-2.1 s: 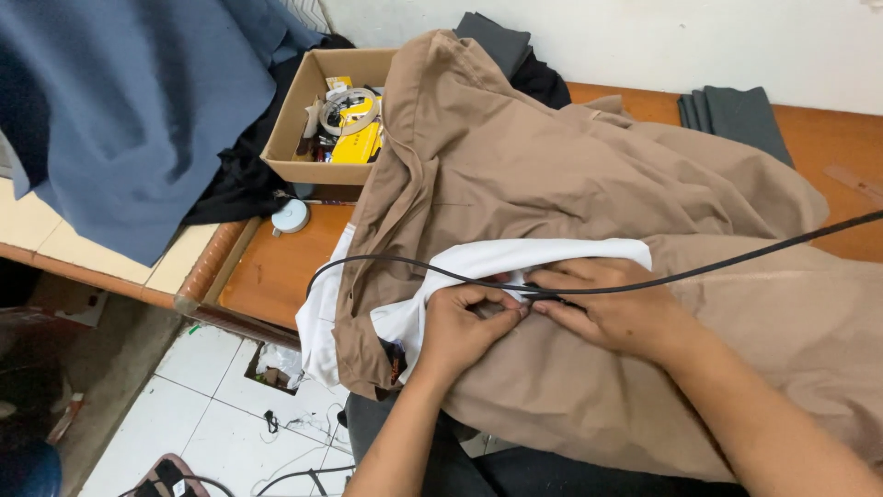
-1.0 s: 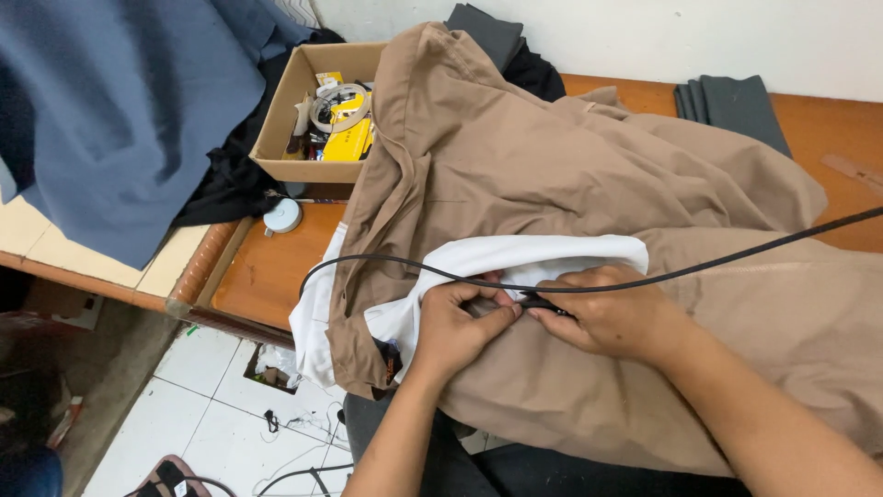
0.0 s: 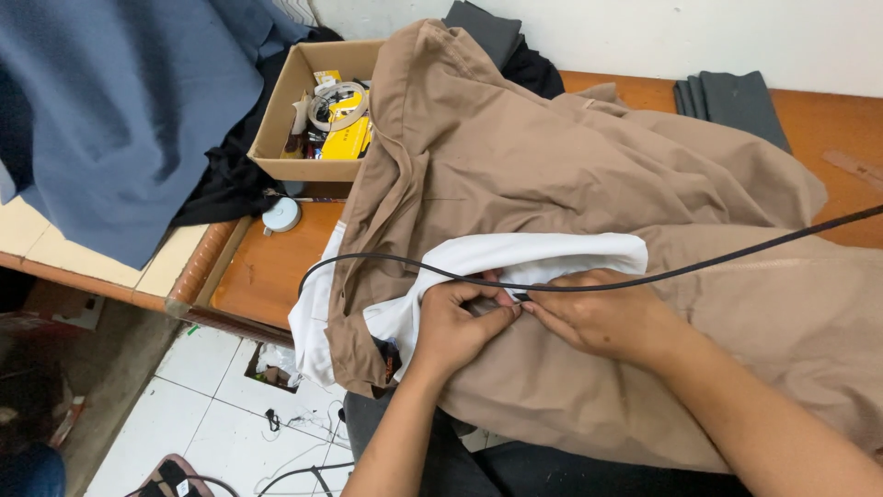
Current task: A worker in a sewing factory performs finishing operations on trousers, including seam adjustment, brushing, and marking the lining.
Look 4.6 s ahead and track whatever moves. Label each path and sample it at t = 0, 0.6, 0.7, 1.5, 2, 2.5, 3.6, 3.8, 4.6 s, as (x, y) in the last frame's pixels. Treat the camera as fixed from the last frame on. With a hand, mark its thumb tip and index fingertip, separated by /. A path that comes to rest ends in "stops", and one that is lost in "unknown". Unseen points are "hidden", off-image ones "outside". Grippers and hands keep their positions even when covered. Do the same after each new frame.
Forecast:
brown trousers with white pocket lining: (575, 235) (578, 234) (577, 234) (576, 234) (577, 232) (573, 239) (583, 245) (582, 240) (580, 265)
small black thread snips: (526, 297) (531, 299) (527, 298) (522, 302) (547, 318) (540, 368) (593, 320) (577, 347) hidden
left hand: (511, 309)/(509, 298) (496, 288)/(502, 280) (497, 290)/(502, 281) (503, 299)/(508, 295) (467, 276)/(480, 274) (458, 291)/(455, 299) (421, 398)/(437, 411) (381, 407)/(391, 429) outside
right hand: (535, 303)/(537, 301) (534, 304)/(537, 299) (530, 304)/(536, 301) (523, 308)/(531, 303) (523, 331)/(538, 311) (502, 372)/(536, 357) (536, 336)/(598, 329) (526, 356)/(557, 348) outside

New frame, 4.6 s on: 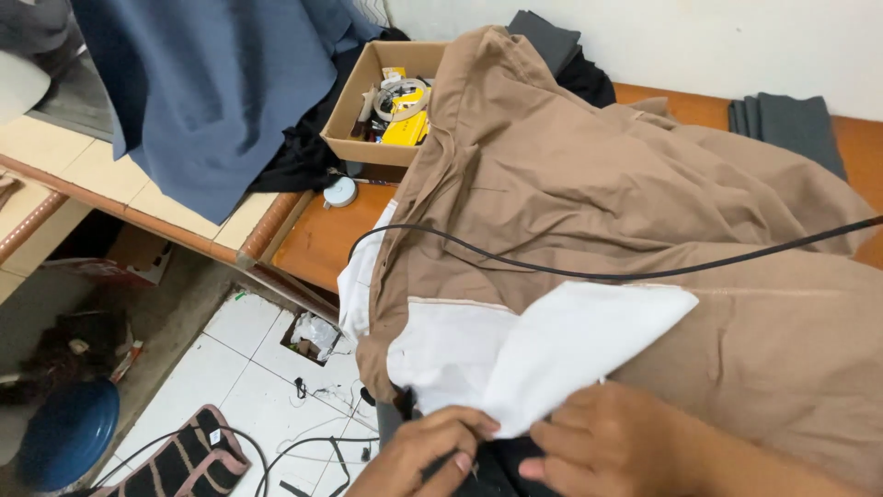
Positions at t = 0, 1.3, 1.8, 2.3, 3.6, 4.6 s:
brown trousers with white pocket lining: (614, 251) (598, 322) (605, 325) (601, 315) (587, 340) (585, 348)
left hand: (470, 451)/(482, 457) (381, 438)/(396, 428) (404, 470)/(415, 448) (378, 417)/(389, 393) (440, 464)/(450, 427) (453, 492)/(446, 458)
right hand: (523, 465)/(551, 457) outside (643, 495)/outside (633, 456)/outside outside outside/(509, 472)

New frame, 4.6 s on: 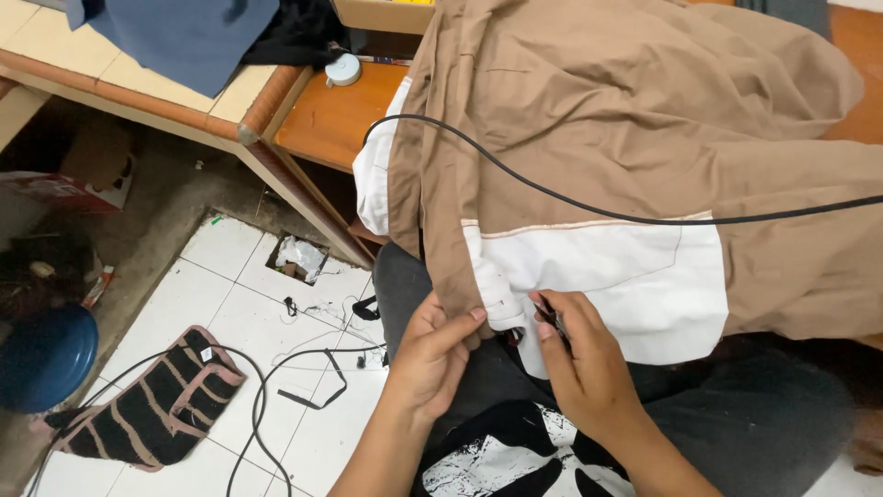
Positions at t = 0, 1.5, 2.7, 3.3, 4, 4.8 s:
brown trousers with white pocket lining: (618, 168) (629, 164) (635, 160) stops
small black thread snips: (550, 322) (533, 323) (528, 316) (575, 329) (559, 363) (603, 351)
left hand: (488, 312)/(478, 288) (503, 314)/(494, 300) (513, 318)/(500, 308) (502, 313)/(501, 292) (502, 309)/(504, 312) (521, 316)/(501, 338)
right hand: (548, 326)/(536, 295) (521, 329)/(530, 299) (527, 326)/(531, 308) (556, 326)/(567, 310) (526, 354)/(530, 327) (564, 350)/(560, 338)

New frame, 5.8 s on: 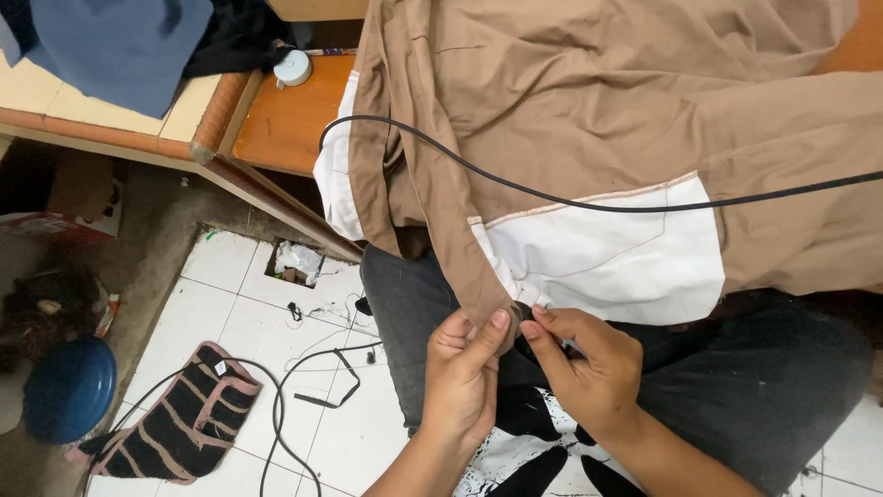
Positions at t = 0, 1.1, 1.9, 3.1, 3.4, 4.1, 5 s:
brown trousers with white pocket lining: (604, 131) (601, 128) (580, 99) outside outside outside outside
small black thread snips: (541, 326) (568, 369) hidden (655, 191) (677, 186) (710, 200) (678, 66)
left hand: (505, 314)/(480, 344) (457, 290)/(461, 310) (498, 10)/outside (574, 145)/(579, 11) (579, 145)/(561, 17) (566, 131)/(508, 8) (588, 145)/(510, 37)
right hand: (529, 327)/(539, 320) (538, 357)/(529, 363) outside (605, 156)/(631, 209) (625, 154)/(659, 202) (627, 185)/(677, 220) (585, 79)/(657, 92)

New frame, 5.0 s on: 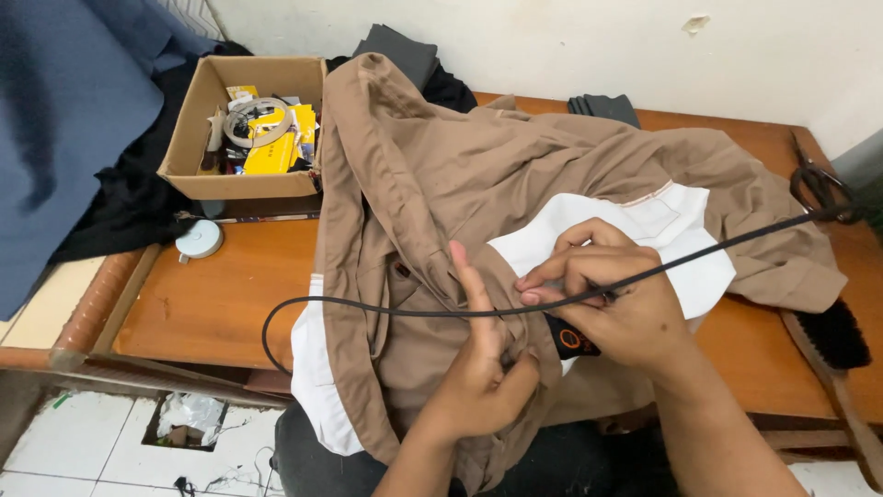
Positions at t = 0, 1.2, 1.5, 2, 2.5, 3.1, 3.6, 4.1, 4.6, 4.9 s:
small black thread snips: (604, 293) (618, 346) (586, 357) (638, 332) (649, 372) (631, 434) (585, 459) (636, 478) (656, 446) (669, 437)
left hand: (535, 348)/(448, 254) (534, 345)/(470, 250) (537, 351)/(480, 254) (555, 337)/(478, 241) (557, 341)/(488, 245) (558, 338)/(493, 242) (563, 346)/(507, 248) (566, 360)/(527, 259) (569, 368)/(525, 265) (570, 372)/(527, 269)
right hand: (524, 295)/(591, 314) (557, 329)/(610, 357) (564, 326)/(577, 343) (586, 323)/(627, 352) (579, 336)/(635, 381) (569, 355)/(607, 401) (552, 380)/(587, 417) (566, 388)/(604, 433) (589, 378)/(638, 439) (596, 378)/(647, 437)

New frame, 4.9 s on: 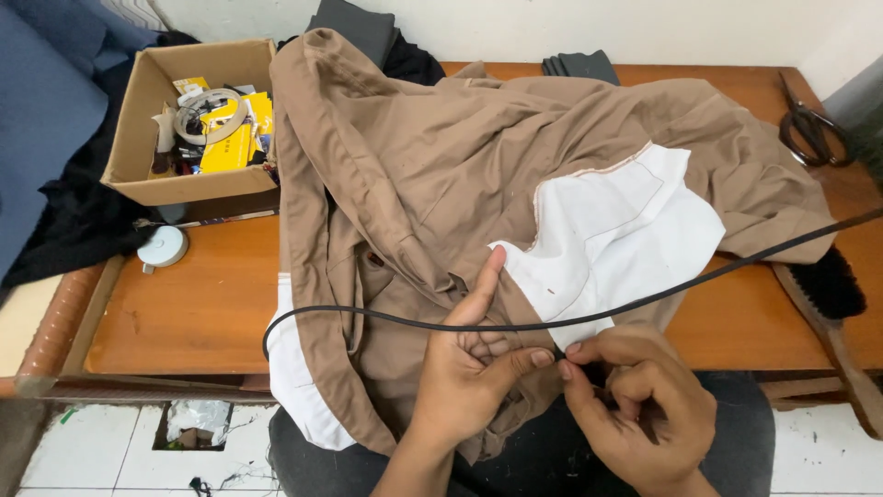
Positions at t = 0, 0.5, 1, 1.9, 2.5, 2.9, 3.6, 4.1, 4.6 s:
small black thread snips: (648, 418) (654, 422) (675, 381) (635, 469) (627, 362) (649, 346) (660, 406) (670, 413) (664, 430)
left hand: (547, 355)/(497, 249) (549, 356)/(494, 253) (552, 356)/(497, 255) (549, 353)/(496, 256) (536, 333)/(494, 250) (533, 325)/(495, 242) (548, 342)/(533, 263) stops
right hand: (571, 361)/(626, 420) (572, 364)/(629, 420) (589, 348)/(641, 398) (573, 390)/(591, 397) (568, 351)/(607, 372) (573, 337)/(621, 363) (575, 365)/(630, 402) (581, 368)/(637, 408) (578, 369)/(628, 422)

